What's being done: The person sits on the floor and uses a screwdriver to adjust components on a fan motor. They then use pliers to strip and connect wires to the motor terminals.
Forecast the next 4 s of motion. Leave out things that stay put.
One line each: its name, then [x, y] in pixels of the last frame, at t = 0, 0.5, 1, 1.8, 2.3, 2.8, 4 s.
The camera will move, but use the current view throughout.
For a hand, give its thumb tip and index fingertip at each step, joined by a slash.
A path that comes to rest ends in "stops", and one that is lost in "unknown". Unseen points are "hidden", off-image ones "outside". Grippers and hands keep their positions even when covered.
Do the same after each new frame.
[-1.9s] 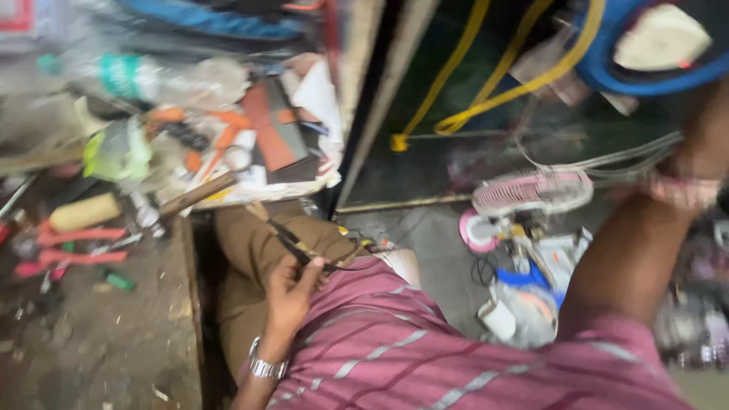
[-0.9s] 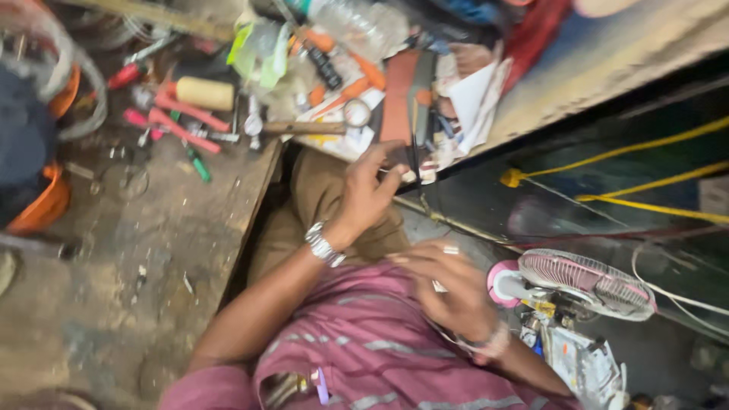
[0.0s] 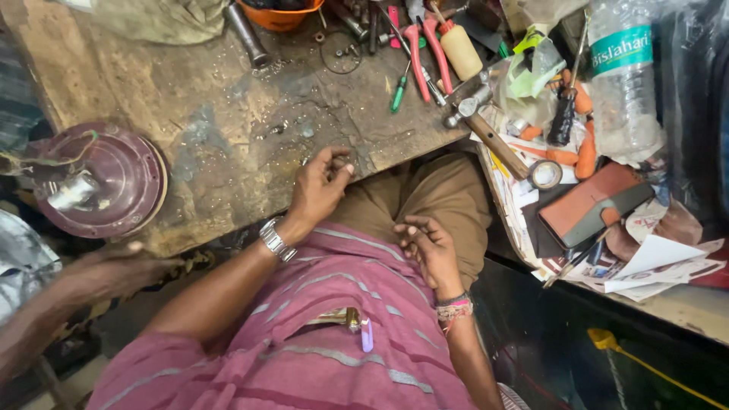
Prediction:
maroon fan motor with downrod: [100, 180] [100, 180] [100, 180] [255, 119] [261, 119] [292, 117] [324, 101]
left hand: [350, 168]/[350, 152] [353, 182]/[351, 166] [363, 190]/[364, 173] [189, 73]/[167, 52] [175, 65]/[206, 61] [228, 53]/[261, 65] outside/[304, 45]

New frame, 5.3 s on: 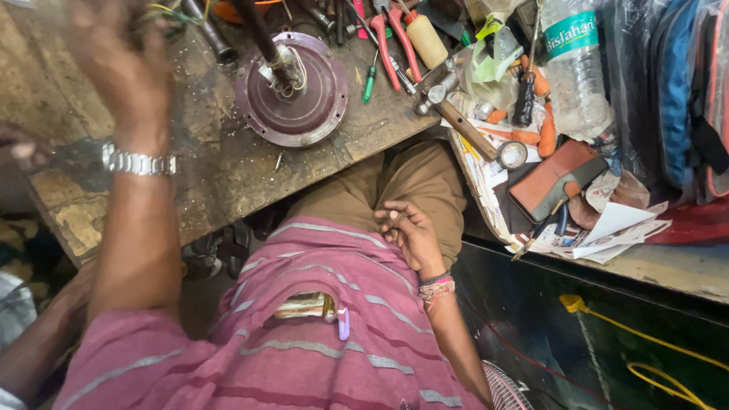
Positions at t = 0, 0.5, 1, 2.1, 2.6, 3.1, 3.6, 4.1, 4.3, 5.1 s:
left hand: [161, 24]/[139, 11] [278, 93]/[283, 107] [282, 94]/[280, 105] [274, 102]/[270, 111] [290, 116]/[283, 123] [332, 153]/[327, 162] [370, 213]/[366, 210] [381, 219]/[377, 218] [385, 228]/[381, 227] [391, 214]/[387, 213]
right hand: [394, 216]/[387, 207] [394, 216]/[387, 207] [394, 215]/[387, 206] [397, 216]/[390, 206] [398, 215]/[391, 206] [469, 251]/[470, 245] [440, 349]/[447, 345] [424, 329]/[431, 324] [431, 328]/[436, 319] [508, 370]/[539, 384]

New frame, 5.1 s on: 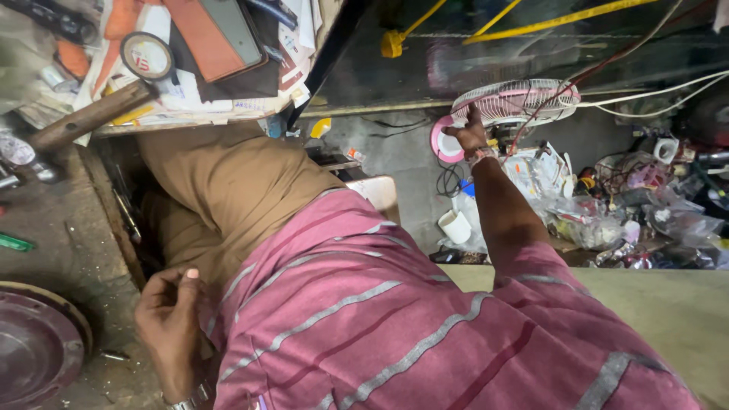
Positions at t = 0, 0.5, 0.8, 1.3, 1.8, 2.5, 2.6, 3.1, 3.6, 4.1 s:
test probe with yellow-taped lead: hidden hidden hidden hidden hidden [5, 199] outside [101, 191] [169, 213] [126, 191]
test probe with black lead: hidden hidden hidden hidden hidden outside outside [185, 353] outside [94, 242]
left hand: [191, 275]/[191, 274] [189, 273]/[190, 274] [194, 271]/[194, 268] [211, 264]/[209, 260] [254, 281]/[256, 269] outside outside [2, 230]/[27, 212] [88, 249]/[96, 230] [106, 299]/[108, 270]
right hand: [439, 127]/[466, 96] [458, 78]/[470, 70] [468, 84]/[477, 81] [395, 123]/[389, 126] [437, 116]/[419, 127] [429, 254]/[427, 254] [410, 209]/[402, 222] [369, 247]/[376, 236] [252, 379]/[238, 378] [174, 274]/[169, 268]

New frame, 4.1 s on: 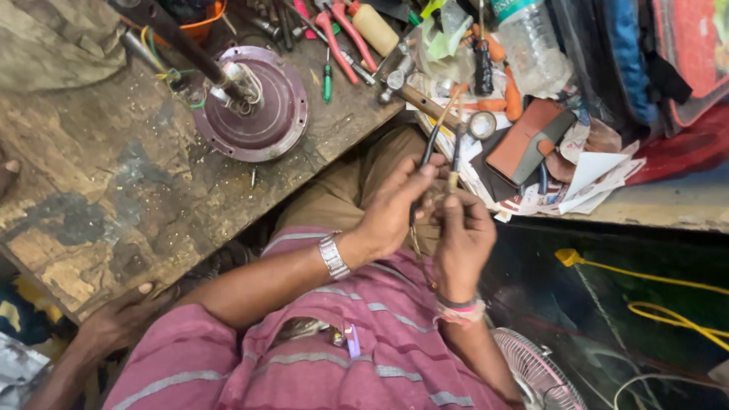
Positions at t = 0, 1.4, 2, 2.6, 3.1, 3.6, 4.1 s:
test probe with yellow-taped lead: [431, 148] [405, 146] [324, 177] [244, 177] [242, 175] [242, 174] [233, 172]
test probe with black lead: [457, 154] [413, 145] [407, 130] [329, 145] [301, 145] [293, 140] [293, 140]
left hand: [428, 173]/[438, 166] [411, 163]/[420, 160] [319, 178]/[336, 177] [247, 187]/[263, 187] [242, 186]/[258, 190] [242, 185]/[258, 190] [232, 183]/[248, 189]
right hand: [451, 201]/[447, 197] [537, 254]/[580, 245] [415, 168]/[411, 159] [350, 160]/[352, 151] [322, 161]/[323, 151] [314, 153]/[314, 144] [313, 153]/[315, 146]

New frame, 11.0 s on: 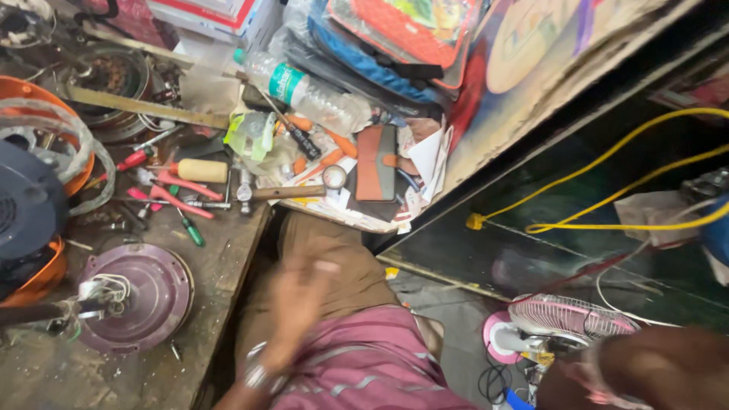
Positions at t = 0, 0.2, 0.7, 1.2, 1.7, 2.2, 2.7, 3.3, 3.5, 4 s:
maroon fan motor with downrod: [131, 298] [131, 298] [133, 303] [134, 296] [68, 403] outside stops
small white and purple box: hidden hidden outside outside outside outside outside outside outside [202, 325]
left hand: [334, 269]/[333, 247] [89, 264]/[68, 256] outside outside outside outside outside outside outside [193, 326]/[123, 329]
right hand: [693, 262]/outside [482, 274]/[499, 267] [306, 302]/[298, 297] [307, 292]/[301, 290] [310, 292]/[303, 290] [310, 290]/[304, 288] [310, 285]/[303, 284] [207, 376]/[183, 366] [183, 403]/[164, 400] [224, 339]/[218, 318]

